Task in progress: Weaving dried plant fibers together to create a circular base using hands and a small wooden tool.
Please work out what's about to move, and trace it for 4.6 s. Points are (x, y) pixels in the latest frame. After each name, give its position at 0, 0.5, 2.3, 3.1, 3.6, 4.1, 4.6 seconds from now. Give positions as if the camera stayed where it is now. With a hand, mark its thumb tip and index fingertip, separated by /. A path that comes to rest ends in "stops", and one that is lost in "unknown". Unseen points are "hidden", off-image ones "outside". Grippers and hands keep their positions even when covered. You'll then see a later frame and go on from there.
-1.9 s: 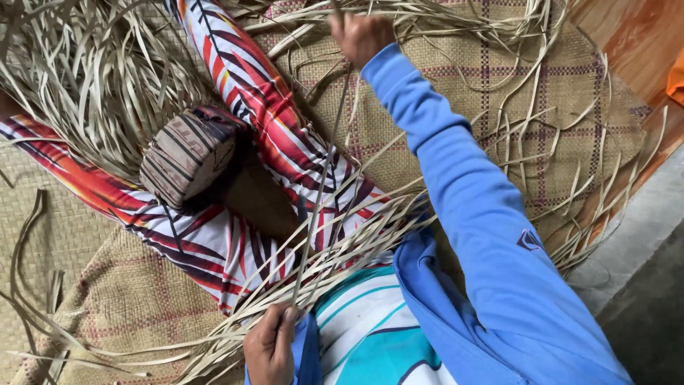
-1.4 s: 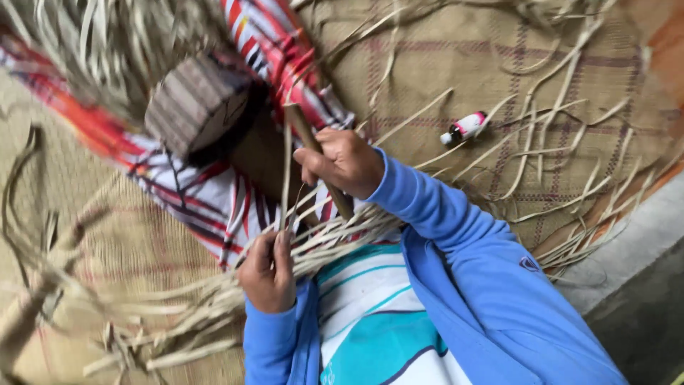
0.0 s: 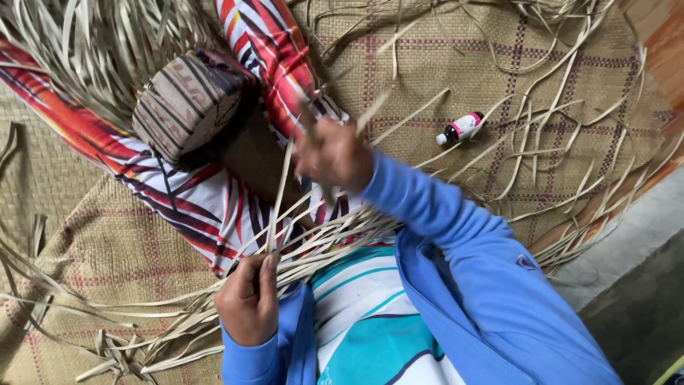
small wooden stick tool: (315, 150) (272, 185) hidden (298, 214) (280, 228) (298, 171) (351, 48)
long dried fiber strips: (280, 198) (294, 219) (301, 166) (278, 206) (295, 195) (296, 199) (281, 160)
left hand: (270, 260)/(272, 264) (294, 250)/(291, 255) (262, 288)/(270, 290) (270, 241)/(278, 243) (280, 237)/(286, 243) (267, 250)/(271, 251) (221, 266)/(226, 268)
right hand: (336, 141)/(307, 152) (275, 190)/(271, 183) unknown

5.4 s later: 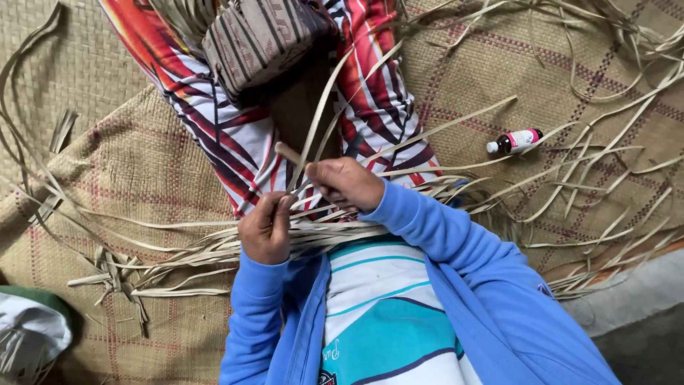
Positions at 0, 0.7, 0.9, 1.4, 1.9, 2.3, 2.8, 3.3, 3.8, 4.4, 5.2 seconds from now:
small wooden stick tool: (302, 164) (428, 86) (332, 166) (307, 180) (331, 145) (402, 73) (351, 116) (359, 119) (409, 160) (342, 140) (421, 61)
long dried fiber strips: (305, 160) (313, 133) (314, 155) (335, 165) (338, 169) (311, 165) (374, 112) (372, 137) (357, 125) stops
left hand: (288, 196)/(295, 200) (234, 191)/(240, 199) (278, 192)/(286, 198) (312, 200)/(310, 201) (294, 212)/(293, 217) (193, 243)/(197, 237) (322, 161)/(311, 129) (347, 163)/(353, 159) (340, 157)/(344, 158) (345, 175)/(346, 185) (322, 198)/(324, 194)
right hand: (313, 165)/(326, 192) (455, 75)/(427, 111) (343, 173)/(346, 189) (316, 179)/(328, 204) (345, 136)/(347, 164) (412, 75)/(389, 95) (364, 112)/(343, 129) (369, 121)/(352, 131) (398, 169)/(381, 180) (332, 143)/(346, 150) (412, 51)/(409, 70)

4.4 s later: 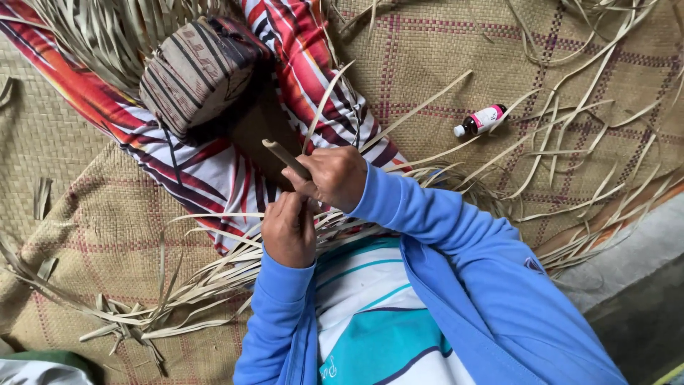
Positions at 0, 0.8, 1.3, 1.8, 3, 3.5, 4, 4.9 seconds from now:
small wooden stick tool: (294, 166) (350, 75) (269, 167) outside outside (297, 186) (265, 186) (363, 79)
long dried fiber strips: (308, 144) (307, 144) (319, 183) (347, 125) (335, 126) (296, 139) (287, 156) (291, 157)
left hand: (311, 196)/(313, 205) (294, 222)/(295, 218) (307, 228)/(307, 224) (297, 245)/(304, 242) (289, 251)/(295, 251) (294, 223)/(295, 220) (296, 223)/(295, 211) (283, 235)/(282, 231)
right hand: (284, 171)/(301, 174) (337, 68)/(343, 85) (275, 169)/(296, 170) outside outside (290, 197)/(310, 202) (273, 199)/(276, 194) (344, 76)/(352, 102)

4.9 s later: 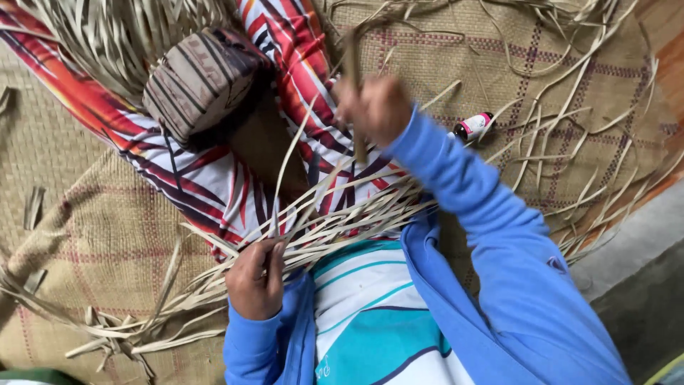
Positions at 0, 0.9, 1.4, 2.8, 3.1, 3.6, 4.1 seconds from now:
small wooden stick tool: (356, 96) (359, 80) (325, 178) (268, 236) (258, 245) (288, 165) (345, 93)
long dried fiber strips: (286, 171) (301, 193) (284, 195) (292, 179) (303, 192) (271, 226) (240, 235)
left hand: (279, 248)/(279, 244) (266, 253)/(266, 258) (276, 255)/(273, 254) (270, 263)/(266, 260) (271, 265)/(268, 262) (239, 280)/(234, 273) (126, 324)/(124, 317)
right hand: (338, 94)/(346, 118) (347, 91)/(371, 112) (309, 176)/(329, 193) (257, 239)/(260, 234) (248, 246)/(257, 239) (288, 171)/(297, 173) (329, 99)/(343, 110)

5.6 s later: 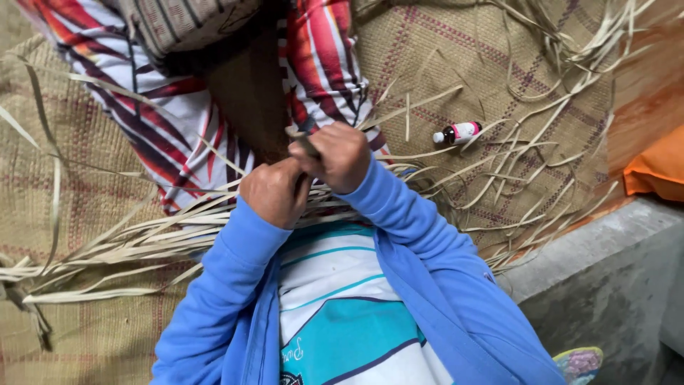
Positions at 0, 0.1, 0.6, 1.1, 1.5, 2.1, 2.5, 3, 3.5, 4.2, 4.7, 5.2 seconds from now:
small wooden stick tool: (307, 147) (305, 136) (416, 6) (351, 81) (288, 153) (303, 151) (314, 149) (385, 30) (355, 60) (303, 113) outside (379, 85)
long dried fiber strips: (283, 171) (294, 171) (345, 141) (346, 128) (341, 142) (322, 143) (309, 174) (343, 149) (307, 132) (313, 156) (346, 148) (313, 132)
left hand: (306, 167)/(304, 180) (308, 172)/(304, 182) (307, 191)/(301, 194) (293, 200)/(291, 201) (305, 184)/(301, 200) (291, 194)/(293, 197) (305, 188)/(305, 195) (308, 196)/(309, 200) (286, 199)/(288, 201) (306, 192)/(307, 194) (321, 206)/(323, 203) (307, 187)/(308, 189)
right hand: (295, 143)/(312, 149) (292, 138)/(310, 146) (407, 9)/(414, 31) unknown

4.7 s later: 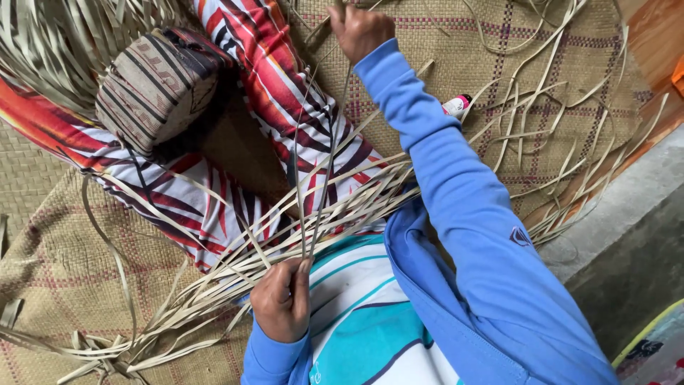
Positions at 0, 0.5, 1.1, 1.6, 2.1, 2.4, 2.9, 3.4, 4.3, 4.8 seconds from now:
small wooden stick tool: (340, 11) (311, 145) (293, 79) (383, 7) (260, 208) (307, 49) (318, 104) (274, 172) (309, 149) (275, 202)
long dried fiber strips: (324, 192) (279, 199) (312, 198) (291, 186) (312, 169) (305, 201) (279, 193) (303, 206) (307, 203) (304, 218)
left hand: (308, 263)/(308, 260) (291, 249)/(292, 251) (303, 266)/(305, 265) (293, 271)/(293, 275) (301, 253)/(298, 250) (286, 293)/(293, 295) (268, 231)/(251, 203) (302, 209)/(303, 223) (303, 218)/(307, 232) (302, 217)/(304, 233)
right hand: (332, 3)/(346, 11) (326, 149)/(329, 157) (291, 85)/(308, 99) (369, 1)/(367, 32) (263, 219)/(282, 219) (307, 61)/(320, 67) (301, 116)/(321, 135) (269, 172)/(285, 165) (321, 168)/(314, 172) (264, 211)/(294, 208)

